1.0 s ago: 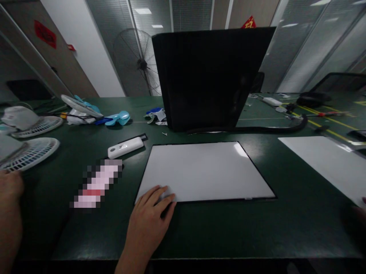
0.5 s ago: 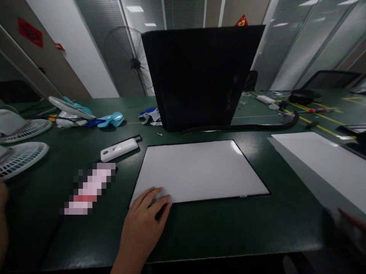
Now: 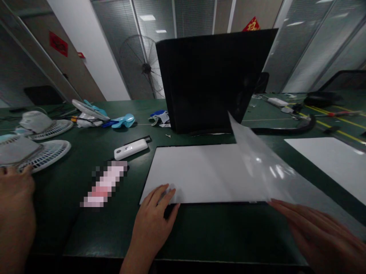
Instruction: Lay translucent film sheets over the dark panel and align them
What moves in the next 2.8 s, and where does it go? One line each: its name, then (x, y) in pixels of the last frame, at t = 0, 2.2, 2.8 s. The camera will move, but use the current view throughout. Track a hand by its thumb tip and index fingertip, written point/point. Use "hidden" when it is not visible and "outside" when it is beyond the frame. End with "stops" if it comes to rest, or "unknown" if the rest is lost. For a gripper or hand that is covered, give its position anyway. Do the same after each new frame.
opaque white sheet: (335, 162) (265, 171) (212, 171)
translucent film sheet: (277, 179) (193, 178) hidden
left hand: (174, 202)/(175, 190) (174, 205)/(183, 197) (176, 203)/(182, 198)
right hand: (292, 226)/(275, 205) (302, 219)/(281, 198) (262, 205)/(244, 193)

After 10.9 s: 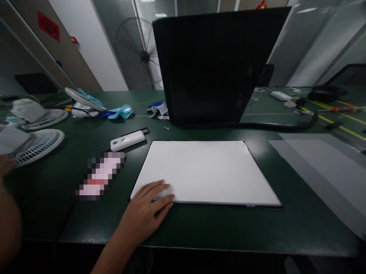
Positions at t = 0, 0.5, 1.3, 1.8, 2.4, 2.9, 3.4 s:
translucent film sheet: (281, 160) (248, 166) (202, 171) (202, 171) (202, 171) hidden hidden
translucent film sheet: hidden (324, 153) (324, 153) (324, 153) (250, 166) (202, 170) (201, 170)
left hand: (168, 201)/(174, 197) (167, 202)/(175, 198) (166, 201)/(169, 194) (157, 200)/(169, 195) (154, 200)/(160, 196) (152, 195)/(153, 181) (154, 202)/(155, 180)

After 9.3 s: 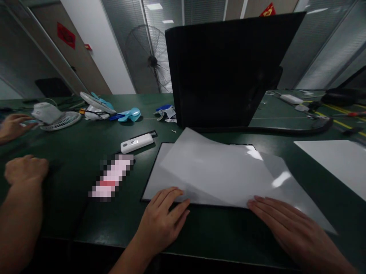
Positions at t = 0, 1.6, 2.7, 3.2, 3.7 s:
opaque white sheet: (340, 161) (340, 161) (340, 161) (246, 172) (213, 176)
translucent film sheet: (229, 172) (184, 172) hidden hidden hidden
translucent film sheet: (337, 160) hidden (213, 174) (213, 174) hidden
left hand: (182, 209)/(191, 203) (180, 205)/(189, 202) (181, 204)/(186, 202) (182, 206)/(187, 203) (180, 204)/(184, 196)

